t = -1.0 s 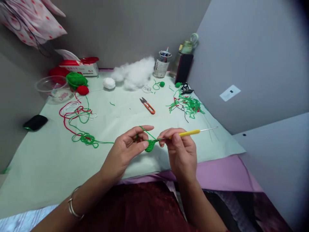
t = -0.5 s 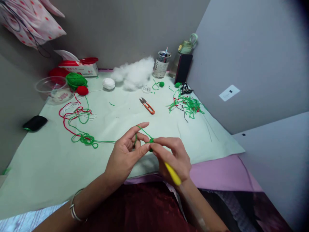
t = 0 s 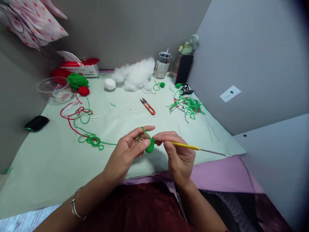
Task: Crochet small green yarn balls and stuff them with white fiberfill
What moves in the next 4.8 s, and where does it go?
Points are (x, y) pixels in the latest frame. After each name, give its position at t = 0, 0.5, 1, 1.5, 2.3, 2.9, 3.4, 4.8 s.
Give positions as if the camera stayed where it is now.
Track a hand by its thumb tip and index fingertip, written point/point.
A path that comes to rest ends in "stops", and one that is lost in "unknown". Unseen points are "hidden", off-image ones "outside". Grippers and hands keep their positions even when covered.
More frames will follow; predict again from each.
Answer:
yellow-handled crochet hook: (186, 146) (183, 134) (184, 140) (184, 134) (190, 137) (179, 169) (186, 144) (182, 173)
left hand: (154, 139)/(156, 127) (152, 144)/(161, 133) (158, 147)/(154, 122) (155, 145)/(153, 124) (154, 143)/(152, 125) (155, 144)/(149, 122) (157, 144)/(155, 125) (151, 142)/(152, 127)
right hand: (164, 140)/(157, 140) (175, 133)/(167, 138) (167, 138)/(158, 140) (172, 132)/(164, 136) (175, 136)/(165, 139) (157, 151)/(150, 147) (167, 138)/(159, 139) (159, 154)/(151, 150)

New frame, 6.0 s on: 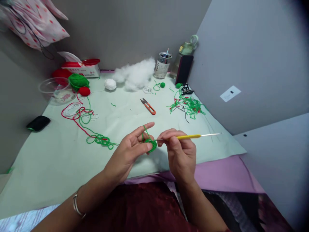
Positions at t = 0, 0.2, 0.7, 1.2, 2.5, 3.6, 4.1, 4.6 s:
yellow-handled crochet hook: (187, 137) (184, 133) (185, 136) (183, 162) (183, 133) (189, 139) (183, 133) (182, 135)
loose green working yarn: (101, 140) (104, 140) (104, 140) (104, 140) (107, 141) (110, 139) stops
left hand: (156, 142)/(156, 123) (153, 143)/(160, 129) (154, 143)/(155, 127) (153, 143)/(151, 126) (153, 143)/(156, 129) (153, 141)/(155, 126) (153, 146)/(160, 131) (155, 148)/(154, 128)
right hand: (171, 136)/(163, 139) (176, 132)/(169, 138) (171, 134)/(164, 136) (160, 151)/(151, 147) (172, 132)/(164, 136) (172, 137)/(165, 139) (175, 132)/(167, 139) (170, 135)/(163, 137)

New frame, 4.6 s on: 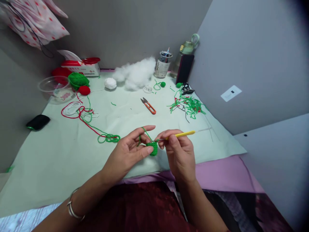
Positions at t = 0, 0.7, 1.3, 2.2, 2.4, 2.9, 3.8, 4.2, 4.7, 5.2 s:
yellow-handled crochet hook: (182, 135) (176, 171) (176, 162) (184, 133) (188, 135) (188, 165) (193, 141) (187, 135) (184, 144) (186, 135)
loose green working yarn: (111, 138) (113, 139) (115, 139) (113, 138) (113, 138) (113, 138) (115, 139) stops
left hand: (155, 147)/(155, 127) (155, 142)/(154, 127) (154, 138)/(156, 128) (156, 147)/(155, 128) (155, 147)/(155, 129) (153, 145)/(154, 128) (156, 143)/(155, 126) (155, 143)/(159, 129) (155, 144)/(153, 119) (152, 143)/(152, 123)
right hand: (170, 134)/(163, 137) (158, 150)/(150, 146) (160, 146)/(152, 143) (173, 133)/(165, 136) (174, 135)/(164, 139) (166, 155)/(156, 152) (177, 139)/(167, 141) (177, 134)/(169, 138) (166, 142)/(162, 141) (173, 135)/(166, 139)

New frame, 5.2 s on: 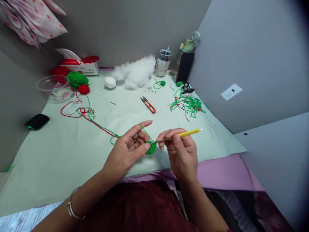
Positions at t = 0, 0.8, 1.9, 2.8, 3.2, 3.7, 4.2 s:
yellow-handled crochet hook: (186, 134) (187, 138) (179, 155) (182, 133) (188, 146) (185, 156) (188, 137)
loose green working yarn: (115, 139) (116, 139) (116, 137) (107, 125) (107, 126) stops
right hand: (173, 134)/(166, 138) (169, 135)/(162, 135) (156, 144)/(151, 138) (171, 133)/(163, 137) (165, 144)/(156, 143) (164, 149)/(155, 144) (171, 136)/(164, 138)

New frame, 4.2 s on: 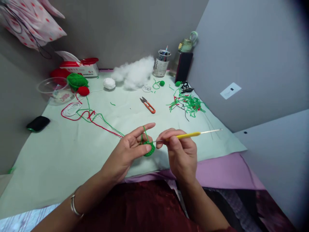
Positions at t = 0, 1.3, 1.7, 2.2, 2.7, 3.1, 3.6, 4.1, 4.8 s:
yellow-handled crochet hook: (186, 136) (181, 133) (189, 137) (185, 156) (175, 170) (183, 142) (179, 139) (184, 131) (184, 156)
left hand: (155, 144)/(155, 124) (155, 148)/(153, 124) (152, 146)/(151, 126) (150, 141)/(148, 125) (152, 140)/(152, 124) (153, 142)/(151, 122) (156, 143)/(157, 125) (154, 148)/(155, 125) (151, 146)/(152, 129)
right hand: (170, 135)/(163, 137) (171, 133)/(163, 136) (172, 138)/(163, 140) (161, 148)/(153, 148) (156, 149)/(148, 146) (160, 139)/(154, 138) (163, 137)/(156, 137) (174, 131)/(166, 135) (160, 151)/(150, 151)

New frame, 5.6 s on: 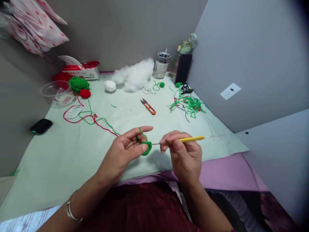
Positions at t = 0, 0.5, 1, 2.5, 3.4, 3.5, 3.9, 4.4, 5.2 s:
yellow-handled crochet hook: (189, 139) (186, 150) (181, 134) (177, 157) (186, 139) (188, 137) (182, 137) (188, 137) (190, 140)
small green crochet piece: (147, 148) (147, 145) (154, 152) (149, 146) (148, 148) (147, 148) (149, 151) (146, 149) (147, 149)
left hand: (151, 144)/(153, 128) (152, 139)/(155, 131) (154, 150)/(158, 131) (152, 142)/(148, 124) (152, 143)/(152, 126) (151, 142)/(152, 126) (154, 145)/(154, 128) (150, 143)/(152, 139) (151, 143)/(152, 140)
right hand: (172, 140)/(165, 141) (166, 142)/(158, 139) (169, 135)/(162, 138) (157, 147)/(149, 144) (169, 137)/(163, 138) (173, 136)/(165, 138) (169, 136)/(161, 136) (175, 135)/(166, 138) (174, 138)/(166, 139)

